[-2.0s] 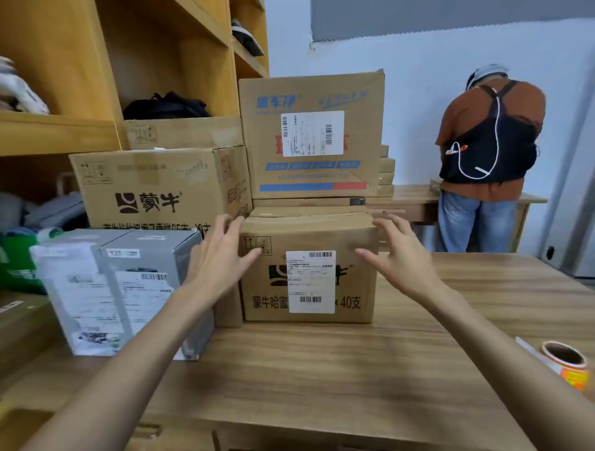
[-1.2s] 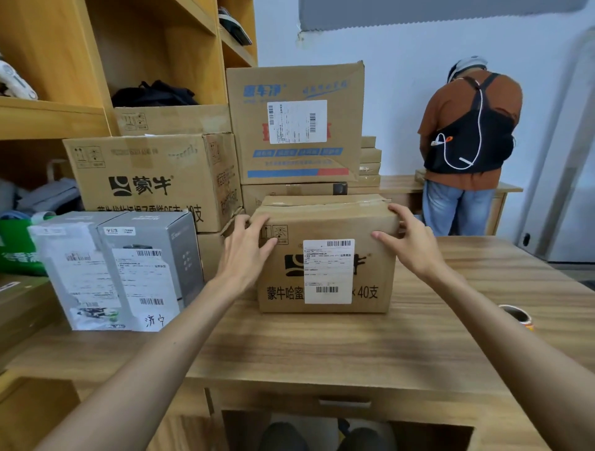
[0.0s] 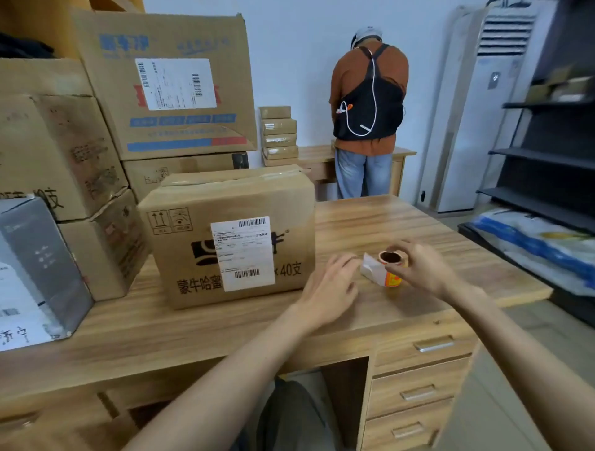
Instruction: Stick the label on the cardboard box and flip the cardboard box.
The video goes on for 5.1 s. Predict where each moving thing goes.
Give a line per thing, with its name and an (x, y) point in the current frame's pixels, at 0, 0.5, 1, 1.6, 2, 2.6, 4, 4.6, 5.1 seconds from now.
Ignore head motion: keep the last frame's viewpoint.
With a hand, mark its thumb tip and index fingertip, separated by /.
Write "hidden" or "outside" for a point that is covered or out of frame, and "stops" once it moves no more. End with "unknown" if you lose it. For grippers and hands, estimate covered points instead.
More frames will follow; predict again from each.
roll of orange labels with white backing: (391, 267) (388, 267) (382, 266) (386, 272) (383, 270) (383, 266) (378, 270) stops
orange and yellow fragile label: hidden hidden hidden (379, 282) (374, 282) (371, 279) (411, 281) (319, 261) (228, 241)
left hand: (351, 281)/(361, 260) (369, 285)/(382, 260) (373, 281)/(368, 281) (345, 277)/(357, 256) (361, 275)/(365, 277) (359, 275)/(371, 277) (355, 275)/(362, 278) (318, 236)/(316, 247) (212, 238)/(217, 240)
right hand: (385, 267)/(386, 256) (398, 277)/(391, 264) (385, 275)/(381, 266) (382, 276)/(385, 266) (374, 278)/(379, 267) (365, 282)/(374, 281) (427, 282)/(429, 289) (334, 259)/(343, 270) (245, 250)/(259, 257)

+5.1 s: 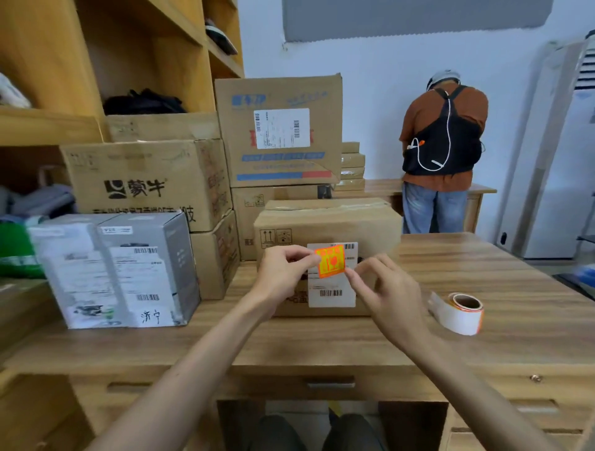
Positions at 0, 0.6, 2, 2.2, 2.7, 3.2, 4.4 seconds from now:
orange and yellow fragile label: (330, 260) (285, 255) (284, 242) stops
left hand: (316, 256)/(318, 258) (272, 249)/(274, 252) (273, 240)/(269, 242) (276, 241)/(269, 218) (274, 231)/(273, 222) (273, 243)/(273, 222) (273, 235)/(275, 224)
right hand: (348, 269)/(357, 277) (297, 252)/(300, 256) (294, 239)/(299, 243) (294, 238)/(306, 235) (290, 230)/(307, 222) (293, 240)/(307, 221) (293, 235)/(305, 223)

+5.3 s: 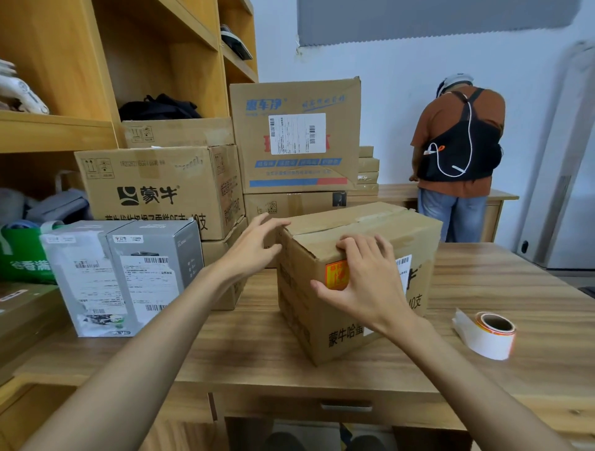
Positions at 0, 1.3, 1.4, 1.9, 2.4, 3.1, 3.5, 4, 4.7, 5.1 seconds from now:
small brown cardboard box with black print: (356, 277) (345, 269) (348, 270) (343, 269) stops
roll of orange labels with white backing: (492, 335) (492, 335) (492, 335) (503, 333) (500, 333) (481, 335) (478, 335) (480, 334) (472, 336) (469, 335)
orange and yellow fragile label: hidden hidden hidden hidden hidden (463, 345) (460, 349) (462, 347) (517, 337) (446, 292)
left hand: (278, 244)/(292, 219) (314, 253)/(308, 223) (318, 255)/(316, 220) (451, 327)/(459, 300) (473, 350)/(477, 335) (443, 329)/(447, 338) (447, 336)/(457, 342) (452, 331)/(460, 337) (440, 325)/(443, 321) (432, 284)/(430, 287)
right hand: (313, 281)/(339, 254) (384, 251)/(384, 226) (389, 254)/(391, 226) (488, 317)/(490, 320) (499, 344)/(490, 334) (463, 338)/(476, 337) (454, 338)/(470, 350) (467, 342)/(474, 349) (535, 348)/(547, 355) (459, 307)/(470, 312)

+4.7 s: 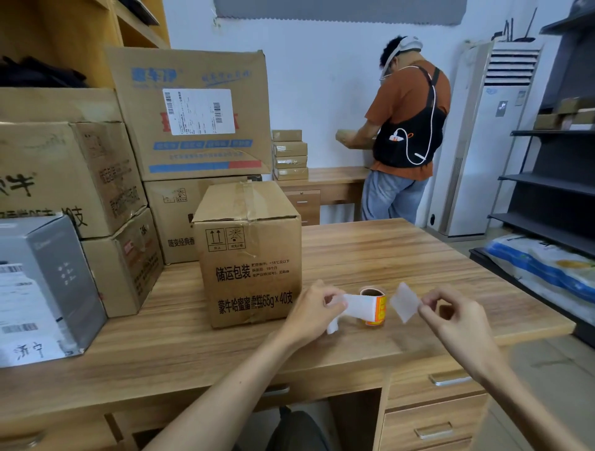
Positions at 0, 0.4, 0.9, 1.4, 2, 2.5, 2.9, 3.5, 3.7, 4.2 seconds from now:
orange and yellow fragile label: (404, 302) (345, 269) (277, 247) (222, 252) (218, 245) (215, 242) stops
left hand: (346, 299)/(349, 296) (332, 263)/(331, 266) (265, 246)/(268, 247) (208, 251)/(213, 251) (206, 243)/(207, 246) (204, 239)/(205, 242) (208, 239)/(204, 244) (200, 229)/(197, 205) (202, 228)/(202, 215) (202, 238)/(200, 219)
right hand: (418, 309)/(425, 314) (356, 282)/(364, 285) (284, 269)/(295, 269) (235, 247)/(237, 250) (230, 241)/(234, 244) (227, 239)/(234, 241) (229, 239)/(236, 241) (232, 216)/(240, 205) (225, 224)/(235, 215) (223, 238)/(240, 221)

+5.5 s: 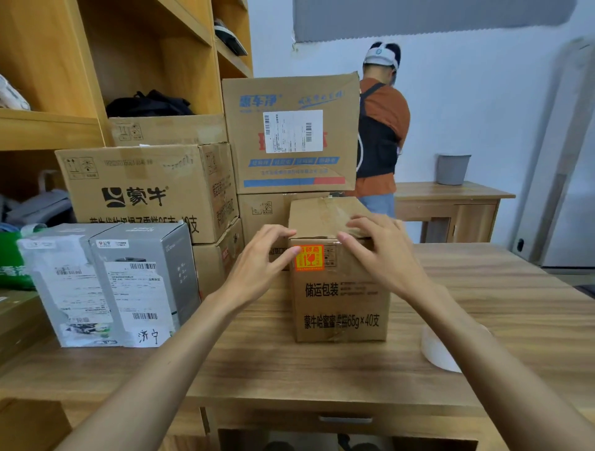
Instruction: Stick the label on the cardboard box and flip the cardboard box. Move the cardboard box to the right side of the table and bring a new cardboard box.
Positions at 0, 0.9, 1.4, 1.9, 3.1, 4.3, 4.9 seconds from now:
small brown cardboard box with black print: (340, 273) (343, 277) (361, 270) (434, 257) (477, 235) (476, 229) (476, 229)
large cardboard box with blue and red print: (292, 134) (292, 134) (292, 134) (292, 134) (292, 134) (295, 140) (310, 131)
left hand: (297, 247)/(296, 232) (323, 263)/(303, 234) (315, 253)/(308, 221) (391, 234)/(395, 214) (444, 209)/(442, 192) (252, 109)/(230, 83) (264, 109)/(241, 63)
right hand: (341, 234)/(347, 227) (378, 233)/(379, 218) (413, 214)/(429, 216) (484, 216)/(492, 210) (532, 209)/(535, 194) (339, 122)/(363, 111) (353, 123)/(370, 114)

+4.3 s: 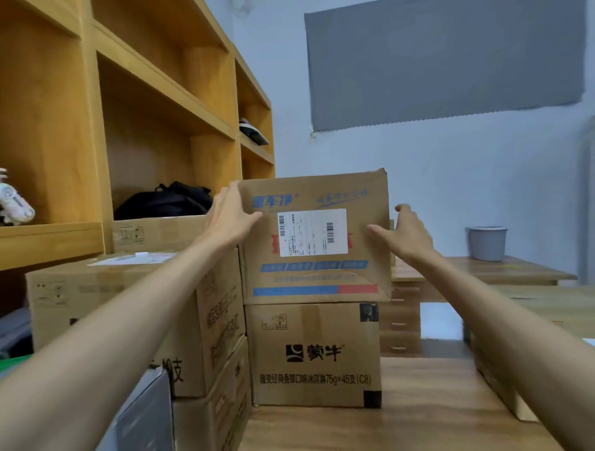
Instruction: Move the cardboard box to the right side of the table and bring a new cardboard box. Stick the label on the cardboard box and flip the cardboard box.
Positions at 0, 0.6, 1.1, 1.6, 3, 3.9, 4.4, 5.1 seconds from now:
large cardboard box with blue and red print: (315, 238) (332, 229) (372, 247) (376, 362) outside stops
left hand: (264, 212)/(241, 186) (278, 213)/(254, 166) (291, 242)/(245, 174) (273, 371)/(224, 275) outside outside outside outside
right hand: (369, 224)/(396, 209) (386, 224)/(405, 212) (465, 248)/(495, 218) (492, 390)/(526, 347) outside outside outside outside

